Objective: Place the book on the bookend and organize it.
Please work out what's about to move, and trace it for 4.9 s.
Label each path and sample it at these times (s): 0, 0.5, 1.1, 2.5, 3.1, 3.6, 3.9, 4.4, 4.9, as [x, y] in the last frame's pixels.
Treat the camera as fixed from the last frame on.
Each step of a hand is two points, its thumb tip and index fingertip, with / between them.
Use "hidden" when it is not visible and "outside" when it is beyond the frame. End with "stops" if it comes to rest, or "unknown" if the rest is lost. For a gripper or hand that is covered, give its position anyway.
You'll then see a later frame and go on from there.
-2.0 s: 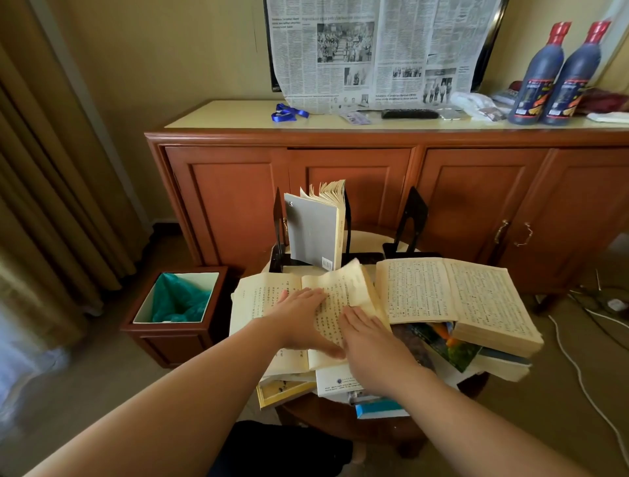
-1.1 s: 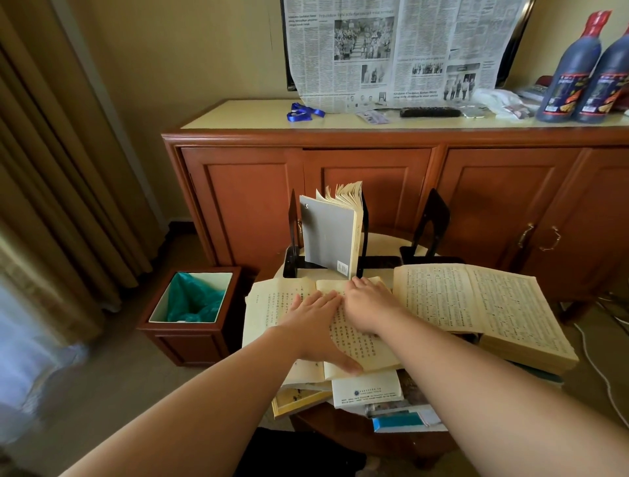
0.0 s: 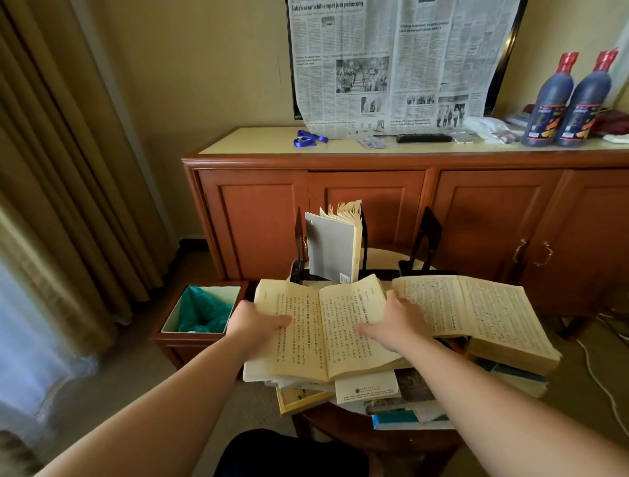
blue paperback with colourful cover: [322, 329] [320, 289] [337, 283] [319, 244] [348, 244] [323, 246] [347, 243] [351, 241] [343, 243]
left hand: [289, 319]/[263, 315] [280, 287]/[281, 267] [307, 284]/[336, 270] [311, 249]/[308, 234] [351, 262]/[342, 237] [328, 267]/[321, 258] [353, 272]/[341, 238] [353, 277]/[346, 231] [327, 255]/[336, 234]
right hand: [352, 327]/[380, 308] [368, 286]/[382, 276] [332, 289]/[327, 271] [346, 319]/[357, 295] stops

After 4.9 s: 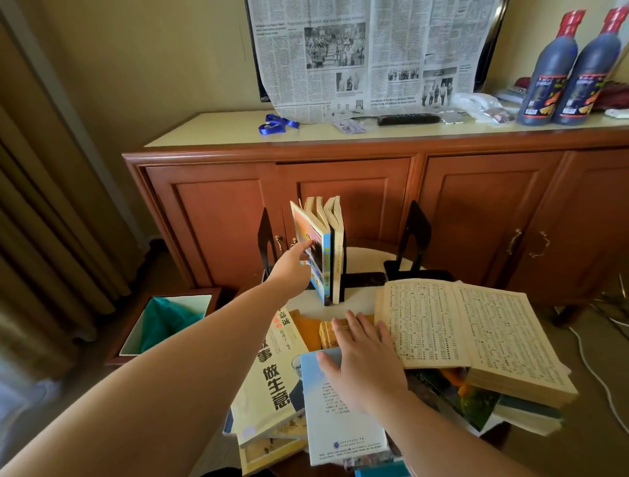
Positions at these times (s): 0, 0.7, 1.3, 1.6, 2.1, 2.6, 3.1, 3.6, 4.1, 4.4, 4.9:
blue paperback with colourful cover: [316, 252] [303, 256] [275, 240] [283, 237] [312, 232] [324, 227] [328, 222] [332, 223] [326, 219] [324, 217] [324, 214]
grey paperback: [336, 248] [336, 248] [336, 248] [336, 248] [323, 217] [331, 204] [330, 204] [331, 208] [323, 212] [323, 211] [328, 203]
cream book with black Chinese title: [270, 376] [263, 367] [262, 347] [258, 337] [283, 274] [308, 249] [317, 249] [314, 252] [308, 255] [308, 253] [311, 250]
orange-yellow book with dark blue spine: [280, 433] [280, 433] [280, 433] [280, 433] [280, 433] [280, 433] [280, 433] [280, 433] [268, 371] [259, 317] [281, 255]
left hand: [299, 265]/[309, 238] [245, 338]/[222, 338] [245, 300]/[237, 295] [243, 292]/[235, 286] [265, 252]/[257, 242] [315, 241]/[301, 229] [333, 267]/[314, 229] [298, 295]/[292, 281] [284, 333]/[245, 305] [252, 260]/[248, 264] [276, 238]/[275, 228]
right hand: [320, 347]/[335, 312] [305, 341]/[326, 331] [285, 275]/[260, 245] [288, 275]/[280, 242] [314, 266]/[315, 228] [326, 260]/[321, 228] [326, 254]/[322, 225] [328, 248]/[325, 224] [321, 255]/[319, 225] [326, 258]/[318, 227] [336, 263]/[321, 226]

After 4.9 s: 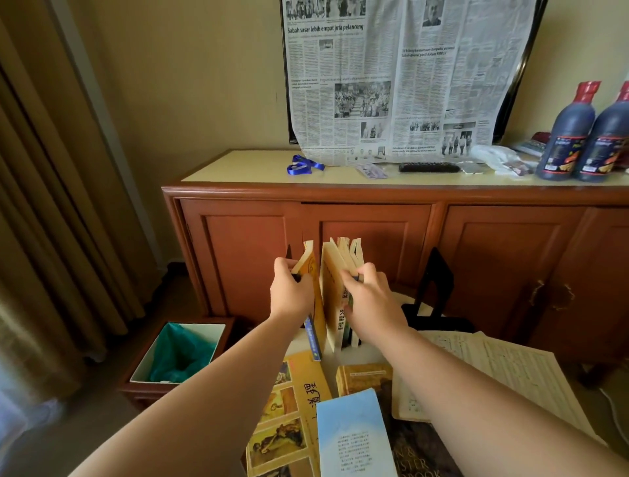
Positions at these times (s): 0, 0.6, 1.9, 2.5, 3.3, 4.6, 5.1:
blue paperback with colourful cover: [347, 256] [347, 256] [346, 258] [344, 255] [344, 272] [324, 289] [324, 289]
grey paperback: [358, 253] [356, 254] [357, 256] [355, 253] [354, 256] [350, 292] [350, 292]
cream book with black Chinese title: [334, 292] [338, 292] [338, 293] [336, 273] [334, 272] [312, 302] [312, 302]
orange-yellow book with dark blue spine: [310, 300] [329, 292] [319, 304] [323, 299] [327, 299] [302, 308] [302, 308]
yellow book with painting panels: [288, 418] [288, 418] [283, 417] [297, 303] [317, 285] [290, 291] [290, 291]
thin sky-blue and white book: [354, 437] [354, 437] [354, 437] [354, 437] [354, 437] [356, 458] [296, 434]
left hand: [301, 278]/[300, 268] [331, 267]/[329, 273] [277, 362]/[260, 356] [288, 254]/[280, 247] [317, 241]/[313, 248] [343, 418]/[325, 431] [277, 399]/[278, 394]
right hand: [356, 306]/[344, 268] [344, 304]/[337, 258] [337, 300]/[334, 268] [333, 303]/[329, 272] [325, 311]/[326, 268] [372, 413]/[376, 407] [404, 435]/[404, 431]

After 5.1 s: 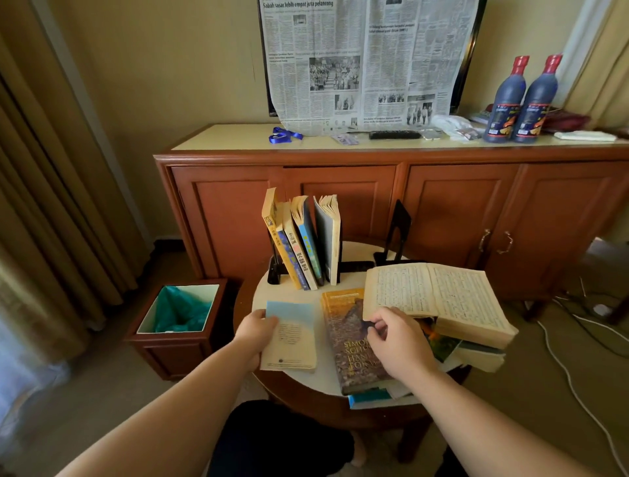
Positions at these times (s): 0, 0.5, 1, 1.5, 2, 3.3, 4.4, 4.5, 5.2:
thin sky-blue and white book: [290, 335] [272, 339] [286, 345] [286, 345] [286, 345] [286, 345] hidden hidden hidden
thick lavender-blue dictionary: [437, 298] [434, 295] [455, 293] [459, 297] [461, 297] [281, 321] [302, 316] stops
small green Buddha book: [440, 343] [440, 343] [440, 343] [440, 343] [440, 343] [440, 343] [375, 338] [366, 342] [365, 345]
thick teal and orange book: [482, 349] [482, 349] [482, 349] [482, 349] [482, 349] [482, 349] [482, 349] [482, 349] [450, 307]
left hand: [274, 317]/[274, 316] [321, 316]/[309, 306] [378, 333]/[355, 304] [383, 328]/[360, 306] [447, 291]/[430, 304] [271, 299]/[262, 320] [383, 329]/[368, 300] [378, 336]/[369, 307] [440, 300]/[440, 294]
right hand: [370, 326]/[371, 323] [396, 326]/[410, 298] [422, 289]/[429, 294] [457, 303]/[499, 305] [467, 295]/[481, 300] [297, 319]/[301, 302] [384, 306]/[394, 317] [394, 303]/[402, 309] [453, 314]/[473, 311]

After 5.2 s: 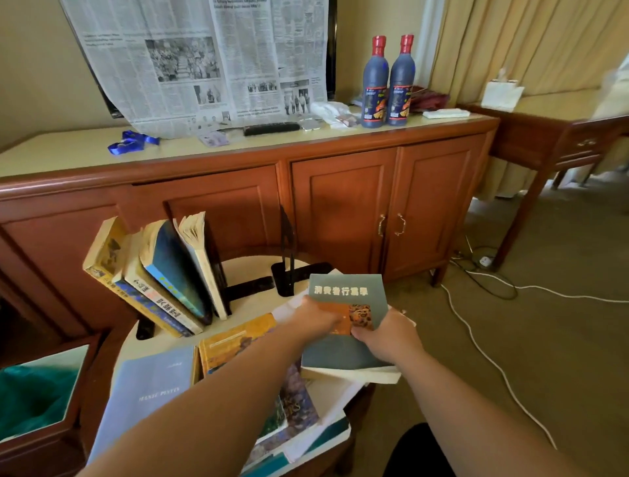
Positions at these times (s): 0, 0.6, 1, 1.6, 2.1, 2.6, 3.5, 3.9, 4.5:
thick teal and orange book: [346, 321] [336, 304] [252, 269] [197, 307] [206, 300] [197, 280] [187, 240] [162, 243] [176, 265]
left hand: [334, 317]/[334, 309] [327, 286]/[323, 274] [244, 272]/[252, 239] [172, 294]/[200, 274] [180, 309]/[191, 283] [124, 300]/[151, 266] [133, 294]/[149, 253] [128, 297]/[131, 250] [144, 293]/[146, 252]
right hand: [350, 326]/[372, 315] [342, 303]/[368, 281] [262, 257]/[296, 222] [170, 367]/[193, 313] [191, 322]/[217, 301] [208, 311]/[222, 291] [187, 267]/[204, 250] [157, 273]/[174, 260] [163, 297]/[186, 270]

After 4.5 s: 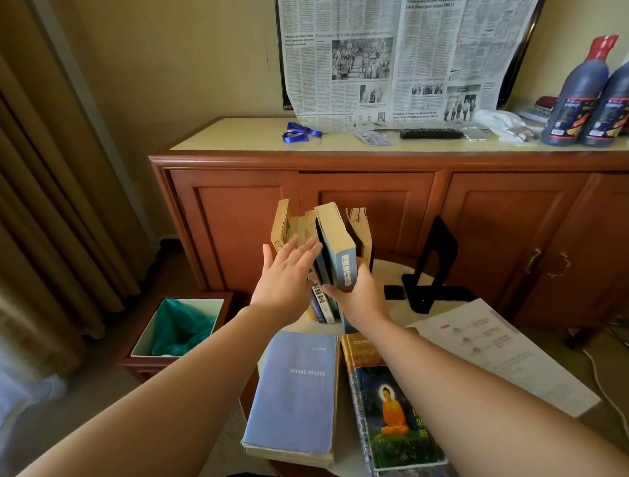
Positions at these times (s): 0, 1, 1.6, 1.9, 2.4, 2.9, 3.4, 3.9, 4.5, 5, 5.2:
grey paperback: [361, 234] [361, 234] [361, 234] [361, 234] [361, 234] [353, 244] [350, 249] [344, 254] [348, 267] stops
yellow book with painting panels: [281, 228] [293, 255] [292, 253] [292, 252] [288, 251] [288, 250] [288, 250] [284, 251] [286, 260] stops
thick teal and orange book: [338, 256] [339, 257] [334, 253] [334, 253] [328, 253] [328, 258] [328, 258] [325, 258] [327, 263] stops
left hand: [309, 275]/[319, 238] [306, 291]/[289, 250] [303, 294]/[291, 246] [305, 295]/[292, 247] [301, 295]/[293, 250] [310, 286]/[300, 254] [298, 281]/[287, 256] [303, 294]/[287, 257] [332, 346]/[324, 319] [398, 402]/[358, 397] [389, 402]/[361, 391]
right hand: [323, 283]/[343, 262] [336, 295]/[354, 295] [325, 300]/[338, 293] [326, 294]/[338, 288] [319, 299]/[330, 292] [345, 261]/[365, 245] [349, 277]/[354, 277] [335, 285]/[340, 257] [373, 330]/[374, 304] [408, 380]/[424, 375] [418, 378]/[427, 369]

